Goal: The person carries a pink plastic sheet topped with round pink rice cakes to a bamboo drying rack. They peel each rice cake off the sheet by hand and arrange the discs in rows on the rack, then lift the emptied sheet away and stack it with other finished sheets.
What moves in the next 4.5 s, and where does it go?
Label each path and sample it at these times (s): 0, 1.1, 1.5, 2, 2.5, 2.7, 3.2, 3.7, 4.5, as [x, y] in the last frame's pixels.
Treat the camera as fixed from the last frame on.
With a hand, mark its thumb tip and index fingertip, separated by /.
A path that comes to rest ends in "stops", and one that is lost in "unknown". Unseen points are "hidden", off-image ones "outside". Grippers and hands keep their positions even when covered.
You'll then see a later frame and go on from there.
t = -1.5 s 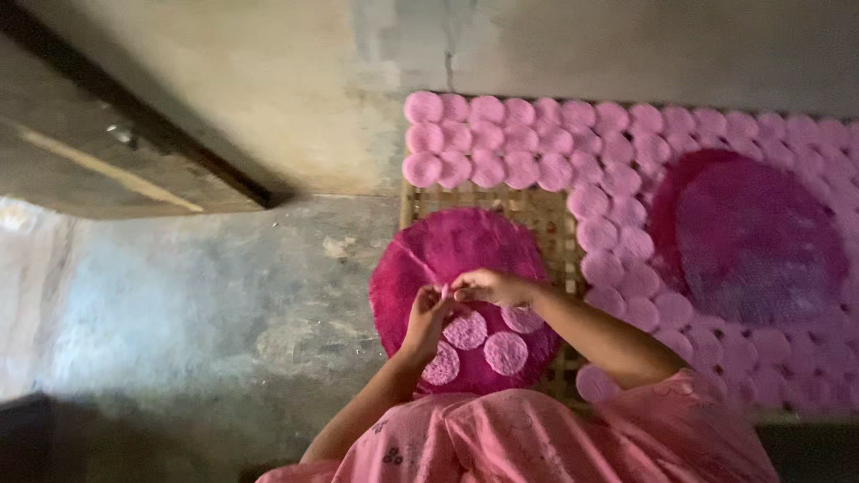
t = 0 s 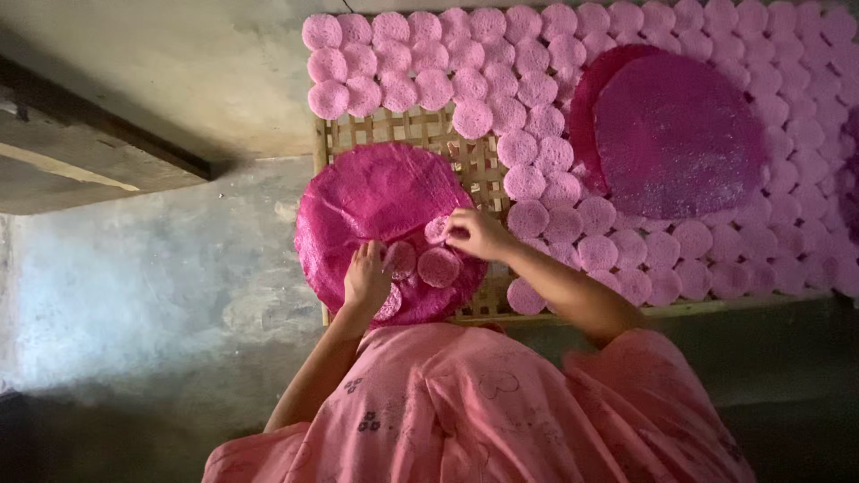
round pink rice cake: [438, 231] [481, 159] stops
round pink rice cake: [399, 260] [431, 242] [480, 188] [488, 184] [493, 189] stops
round pink rice cake: [439, 267] [439, 267] [439, 267] [439, 267] [448, 265] [491, 234] [498, 219] stops
round pink rice cake: [385, 301] [385, 301] [385, 301] [385, 301] [385, 301] [385, 301] [385, 301] [386, 271] [497, 260]
left hand: [390, 262]/[381, 248] [432, 261]/[425, 246] [337, 285]/[297, 264] [319, 264]/[313, 267] [317, 267]/[310, 258] [314, 264]/[284, 244] [324, 293]/[299, 276] [339, 280]/[343, 268] [323, 267]/[319, 243]
right hand: [446, 241]/[448, 236] [435, 238]/[426, 242] [490, 182]/[490, 164] [466, 203]/[473, 189] [452, 258]/[451, 258] [501, 226]/[500, 223] [499, 222]/[511, 206] [396, 278]/[395, 276] [490, 260]/[521, 249]

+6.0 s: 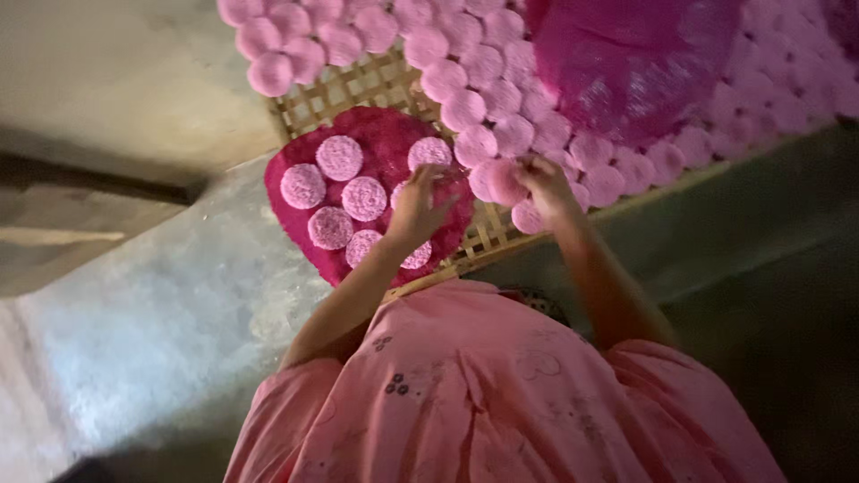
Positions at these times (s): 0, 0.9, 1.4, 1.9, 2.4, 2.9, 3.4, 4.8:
round pink rice cake: [507, 181] [503, 221] [500, 205] stops
round pink rice cake: [429, 156] [429, 156] [417, 144] [374, 51] [375, 42] hidden hidden [389, 45]
round pink rice cake: [340, 157] [340, 157] [340, 157] [340, 157] [331, 155] [359, 71] [346, 59] [354, 57]
round pink rice cake: [303, 185] [303, 185] [303, 185] [295, 187] [289, 185] [293, 181] [295, 182] [317, 74]
round pink rice cake: [330, 228] [330, 228] [330, 228] [330, 228] [330, 228] [330, 228] [330, 228] [361, 194]
left hand: [458, 195]/[447, 169] [384, 232]/[378, 214] [325, 248]/[295, 233] [316, 189]/[290, 168] [312, 126]/[306, 141] [296, 176]/[268, 163] [284, 166]/[264, 167] [309, 218]/[311, 209]
right hand: [512, 168]/[508, 158] [495, 209]/[512, 195] [425, 152]/[425, 145] [363, 34]/[358, 13] [372, 42]/[369, 9] [338, 57]/[329, 37] [331, 53]/[313, 11] [352, 185]/[347, 178]

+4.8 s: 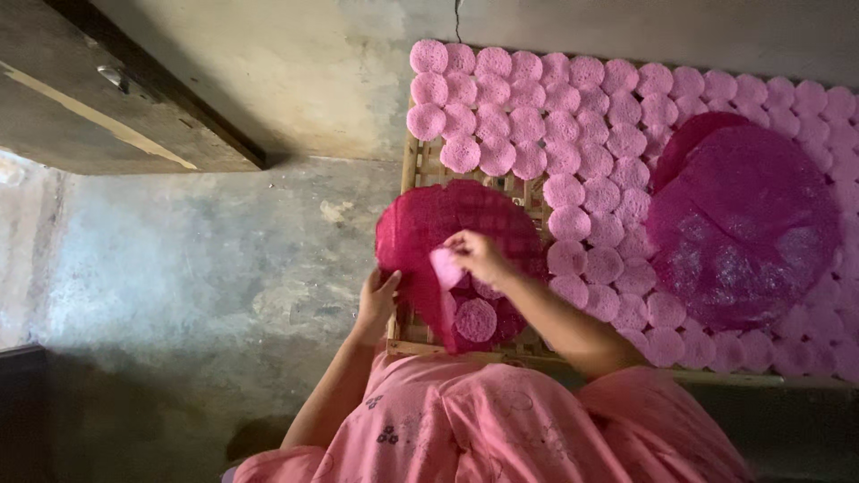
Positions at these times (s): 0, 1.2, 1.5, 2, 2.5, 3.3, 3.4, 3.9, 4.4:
round pink rice cake: [447, 266] [447, 168] [422, 153] stops
round pink rice cake: [489, 284] [489, 284] [489, 284] [489, 284] [479, 272] [527, 195] [526, 195] [531, 200] [531, 200]
round dark red plastic sheet: [459, 263] [455, 265] [451, 265] [452, 265] [451, 265] [439, 260] stops
left hand: [400, 269]/[403, 261] [412, 277]/[401, 258] [401, 280]/[390, 260] [387, 281]/[361, 262] [384, 282]/[365, 259] [378, 269]/[353, 248] [381, 269]/[346, 246] [359, 290]/[334, 266] [361, 295]/[339, 271]
right hand: [448, 259]/[446, 250] [438, 158]/[442, 146] [419, 139]/[418, 122] [460, 230]/[467, 221] [473, 286]/[479, 271] [532, 196]/[542, 173] [524, 195]/[537, 167] [433, 147]/[440, 131] [425, 168]/[430, 157]

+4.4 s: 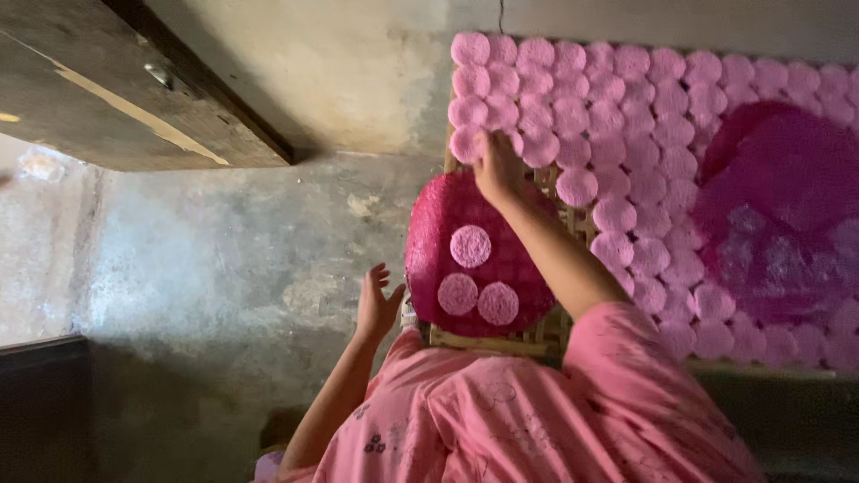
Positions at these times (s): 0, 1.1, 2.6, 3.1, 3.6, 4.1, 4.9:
round pink rice cake: [470, 246] [582, 228] [588, 232] stops
round pink rice cake: [458, 294] [458, 294] [491, 317] [584, 324] [578, 308] [588, 297] [588, 297]
round dark red plastic sheet: [483, 254] [475, 255] [476, 254] [478, 264] [476, 262] [473, 261] [465, 237]
left hand: [406, 286]/[384, 263] [422, 295]/[426, 290] [479, 321]/[472, 303] [480, 356]/[490, 317] [473, 329]/[477, 320] [475, 328]/[481, 320] [475, 278]/[457, 283]
right hand: [471, 161]/[476, 149] [586, 219]/[601, 206] [503, 319]/[508, 315] [585, 323]/[581, 320] [583, 309]/[600, 302] [639, 345]/[662, 341] [854, 321]/outside

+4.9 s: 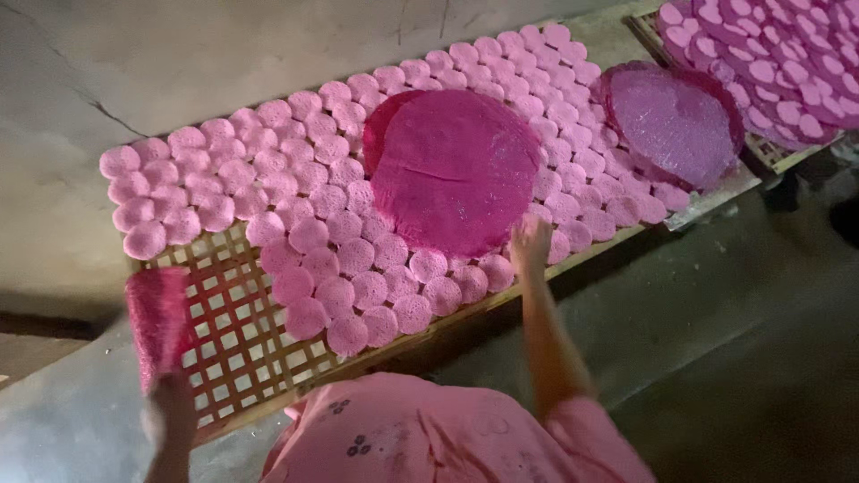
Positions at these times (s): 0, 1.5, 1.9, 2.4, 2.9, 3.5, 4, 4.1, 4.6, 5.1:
round magenta plastic sheet: [455, 173] [450, 148] [438, 140] [428, 139] [425, 142] [667, 66] [662, 117] [662, 117] [662, 117] hidden
round dark red plastic sheet: [161, 326] [442, 152] [423, 153] [425, 156] [416, 161] [648, 76] [647, 112] stops
stack of magenta and red plastic sheets: [443, 164] [443, 164] [435, 142] [427, 145] [421, 148] [663, 69] [662, 114] stops
magenta sheet topped with rice cakes: hidden hidden hidden hidden hidden hidden [792, 95] [792, 95] [817, 78] [829, 53]
left hand: [183, 360]/[179, 375] [510, 177]/[481, 155] [412, 232]/[398, 216] [366, 247]/[354, 233] [363, 245]/[355, 230] [470, 219]/[460, 205] [571, 189]/[566, 178] [593, 176]/[587, 165] [727, 120]/[724, 109] [727, 84]/[713, 95]
right hand: [515, 219]/[530, 212] [519, 129]/[495, 145] [453, 131]/[451, 121] [478, 138]/[489, 121] [471, 141]/[477, 133] [698, 107]/[721, 85] [727, 167]/[737, 161] [747, 155]/[755, 148] [760, 92]/[769, 89] [783, 88]/[778, 86]

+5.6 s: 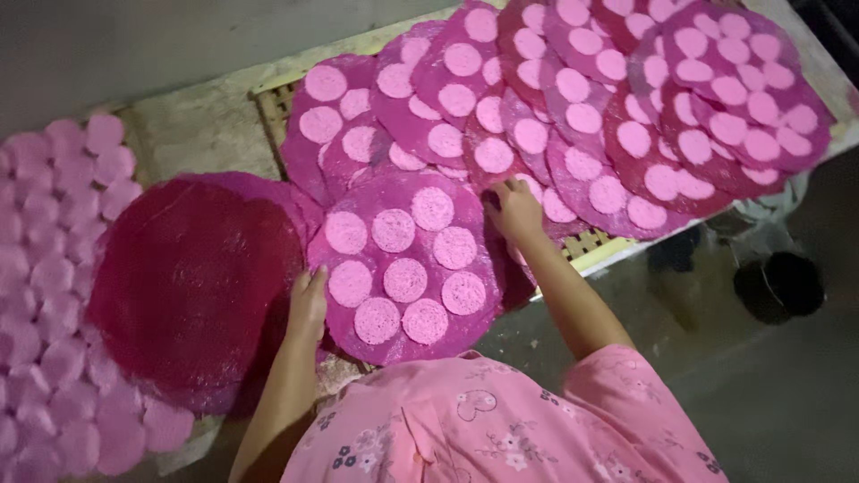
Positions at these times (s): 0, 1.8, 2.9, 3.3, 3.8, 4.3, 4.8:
magenta sheet topped with rice cakes: [405, 268] [389, 247] outside outside outside stops
dark red sheet topped with rice cakes: hidden [387, 232] outside outside outside stops
round pink rice cake: hidden [338, 243] outside outside outside outside outside
left hand: [326, 267]/[325, 263] [296, 257]/[302, 249] outside outside outside outside outside
right hand: [488, 203]/[492, 187] [458, 201]/[462, 195] outside outside outside outside outside

